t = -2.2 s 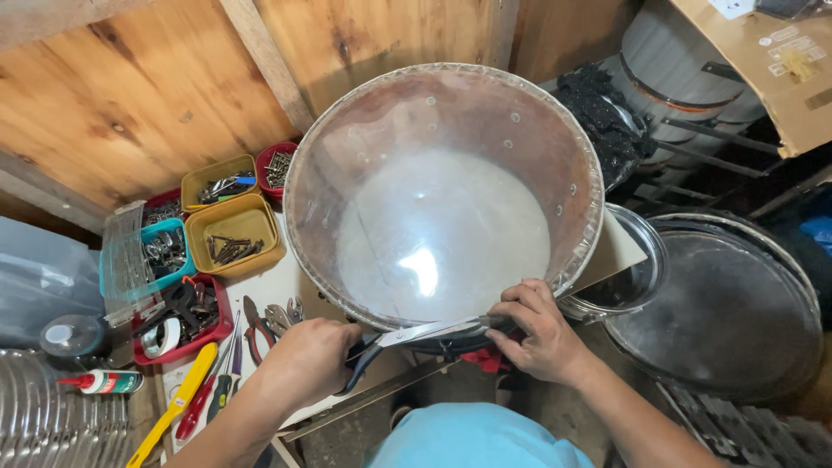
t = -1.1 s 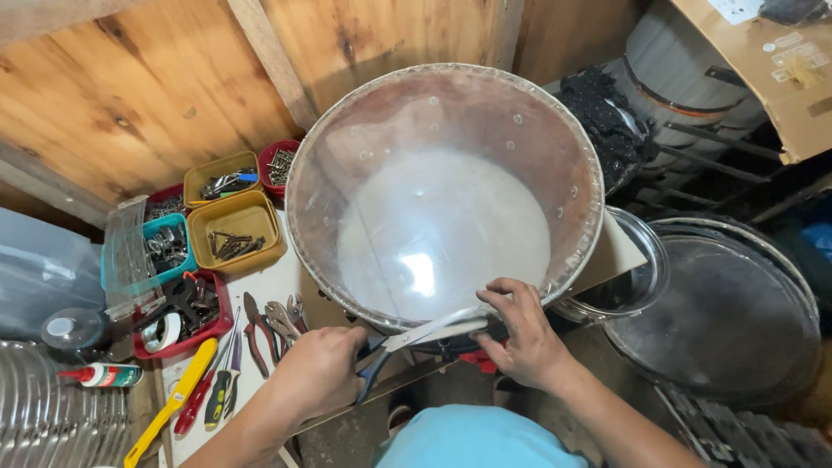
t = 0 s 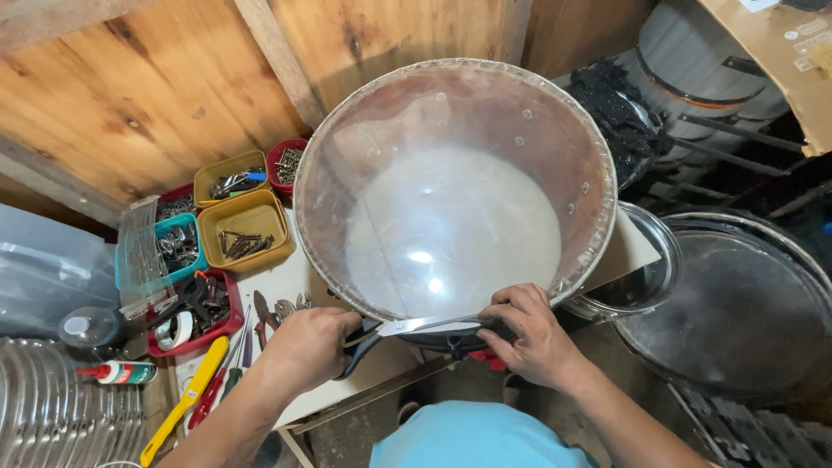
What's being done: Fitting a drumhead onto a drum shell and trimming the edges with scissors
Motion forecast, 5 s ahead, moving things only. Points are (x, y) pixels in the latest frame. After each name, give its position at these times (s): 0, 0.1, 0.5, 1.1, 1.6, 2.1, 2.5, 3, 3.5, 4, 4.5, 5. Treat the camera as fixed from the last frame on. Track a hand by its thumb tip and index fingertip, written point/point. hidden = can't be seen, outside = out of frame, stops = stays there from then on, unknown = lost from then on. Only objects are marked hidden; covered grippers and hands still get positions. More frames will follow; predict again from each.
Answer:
left hand: (334, 351)/(344, 345) (335, 346)/(357, 333) (338, 354)/(351, 344) (356, 366)/(350, 353) (352, 366)/(338, 338) (357, 363)/(346, 351) (348, 361)/(349, 355) (334, 352)/(348, 348) (347, 358)/(362, 350) (355, 357)/(365, 339) (340, 362)/(344, 355) (344, 364)/(345, 360)

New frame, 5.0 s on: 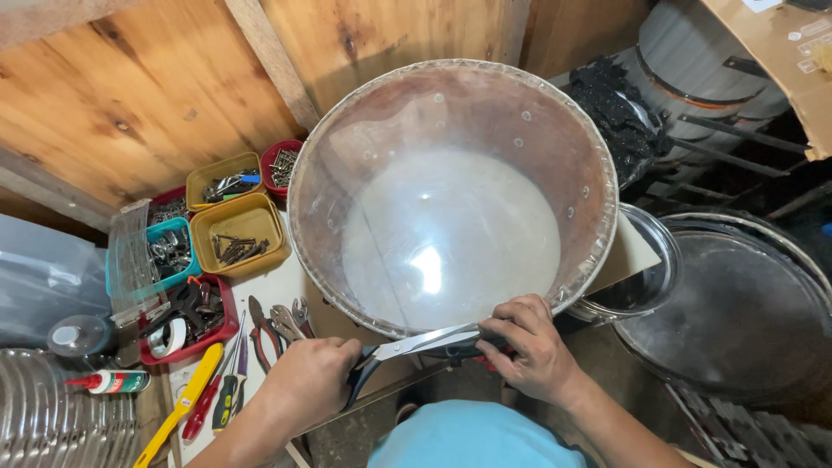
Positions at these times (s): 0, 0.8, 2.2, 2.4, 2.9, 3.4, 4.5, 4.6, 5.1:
black-handled scissors: (386, 351) (380, 351) (388, 343) (390, 344) (397, 342) (412, 344) (443, 357) (455, 354) (457, 349)
left hand: (341, 375)/(342, 372) (326, 383)/(328, 375) (330, 367)/(343, 367) (336, 369)/(349, 367) (352, 360)/(353, 362) (369, 364)/(371, 361) (402, 398)/(405, 390) (419, 397)/(420, 384) (418, 389)/(422, 381)
right hand: (477, 341)/(484, 324) (477, 340)/(484, 323) (493, 346)/(504, 298) (496, 341)/(507, 319) (496, 340)/(506, 315) (496, 342)/(505, 310) (539, 327)/(547, 300) (540, 327)/(549, 301) (540, 328)/(554, 296)

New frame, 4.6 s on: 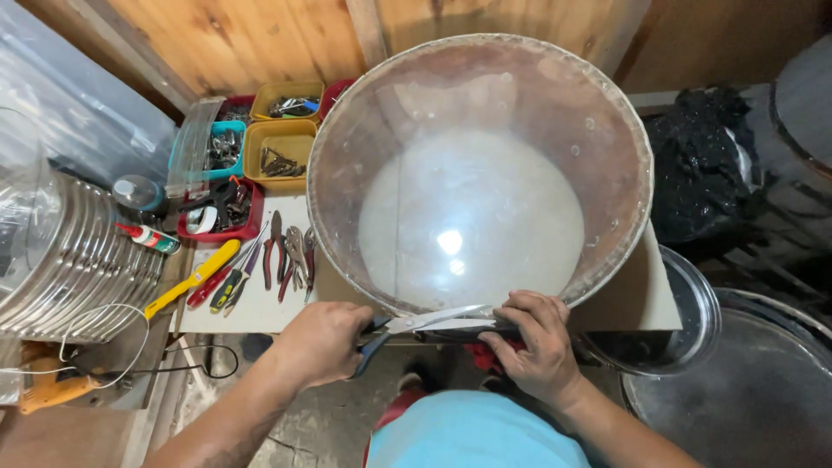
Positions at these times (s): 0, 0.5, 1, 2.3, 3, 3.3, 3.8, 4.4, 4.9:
black-handled scissors: (399, 325) (402, 321) (400, 321) (430, 329) (430, 324) (424, 332) (324, 279) (408, 331) (418, 328)
left hand: (350, 348)/(356, 338) (352, 341)/(357, 335) (351, 348)/(353, 331) (385, 357)/(386, 344) (384, 357)/(391, 334) (375, 357)/(384, 339) (333, 339)/(315, 318) (381, 367)/(374, 349) (387, 362)/(391, 335)
right hand: (482, 333)/(500, 312) (482, 334)/(506, 310) (485, 342)/(493, 310) (453, 310)/(457, 310) (449, 299)/(460, 303) (455, 270)/(460, 275) (493, 339)/(488, 336) (518, 345)/(519, 297) (517, 333)/(515, 324)

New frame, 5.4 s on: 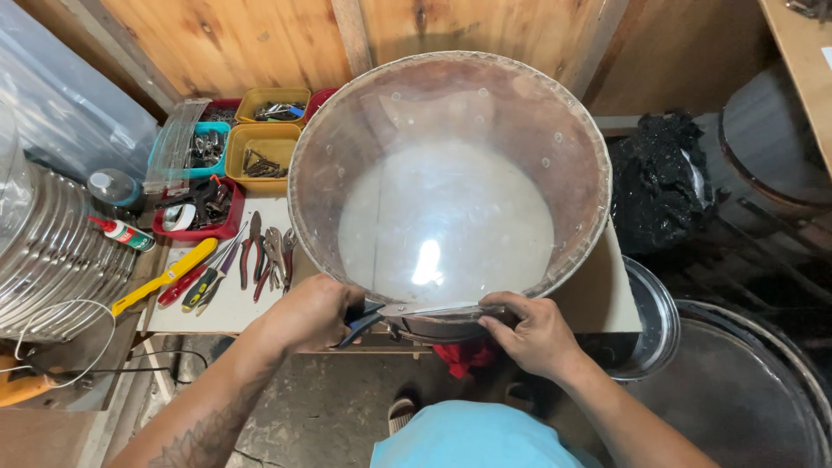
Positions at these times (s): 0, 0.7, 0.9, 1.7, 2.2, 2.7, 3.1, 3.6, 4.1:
black-handled scissors: (390, 311) (396, 315) (400, 315) (412, 322) (418, 325) (429, 319) (434, 318) (368, 295) (344, 299)
left hand: (356, 338)/(358, 318) (364, 353)/(359, 336) (367, 352)/(362, 340) (373, 351)/(373, 340) (379, 350)/(375, 350) (377, 347)/(383, 345) (385, 348)/(390, 349) (386, 337)/(371, 341) (381, 331)/(363, 335)
right hand: (489, 326)/(482, 308) (513, 315)/(504, 298) (511, 316)/(507, 300) (515, 320)/(516, 303) (522, 312)/(521, 293) (523, 313)/(527, 285) (529, 310)/(536, 270) (620, 273)/(635, 237) (590, 303)/(587, 294)

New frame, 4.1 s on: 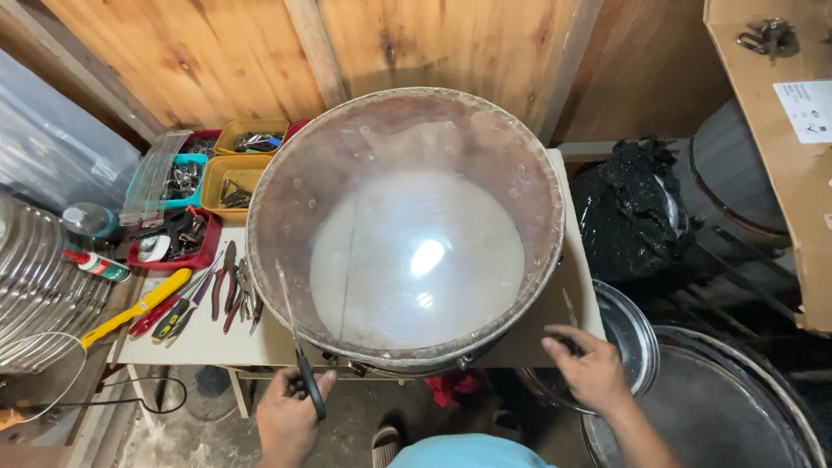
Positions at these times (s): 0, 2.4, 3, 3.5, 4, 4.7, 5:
black-handled scissors: (296, 341) (211, 462) (254, 371) (301, 342) (293, 335) (318, 347) (323, 345)
left hand: (332, 374)/(316, 377) outside (283, 393)/(272, 393) (323, 377)/(288, 359) (317, 371)/(281, 350) (305, 383)/(295, 350) (321, 394)/(306, 362)
right hand: (547, 345)/(546, 334) (531, 333)/(529, 299) (482, 354)/(482, 317) (447, 366)/(451, 336) (395, 388)/(402, 350) (426, 371)/(425, 341) (423, 369)/(425, 342)

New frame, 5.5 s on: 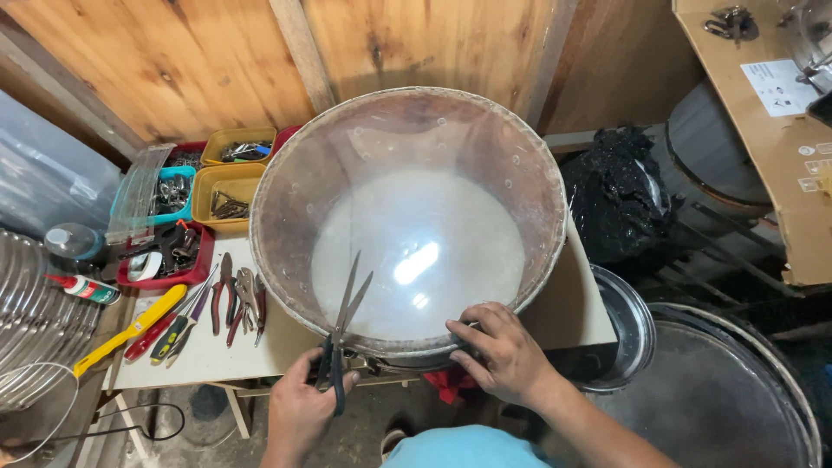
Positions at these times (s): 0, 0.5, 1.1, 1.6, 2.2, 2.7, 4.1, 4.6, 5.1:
black-handled scissors: (338, 333) (335, 334) (321, 335) (283, 348) (307, 343) (310, 341) hidden hidden outside
left hand: (352, 377)/(328, 354) (353, 376)/(327, 356) (341, 380)/(313, 363) (311, 382)/(287, 371) (332, 380)/(309, 369) (333, 380)/(310, 369) unknown
right hand: (452, 354)/(450, 324) (451, 355)/(449, 324) (476, 346)/(476, 318) (467, 356)/(469, 317) (457, 353)/(456, 323) (456, 350)/(455, 324) (320, 237)/(319, 226) (300, 240)/(289, 191) (425, 245)/(422, 219)

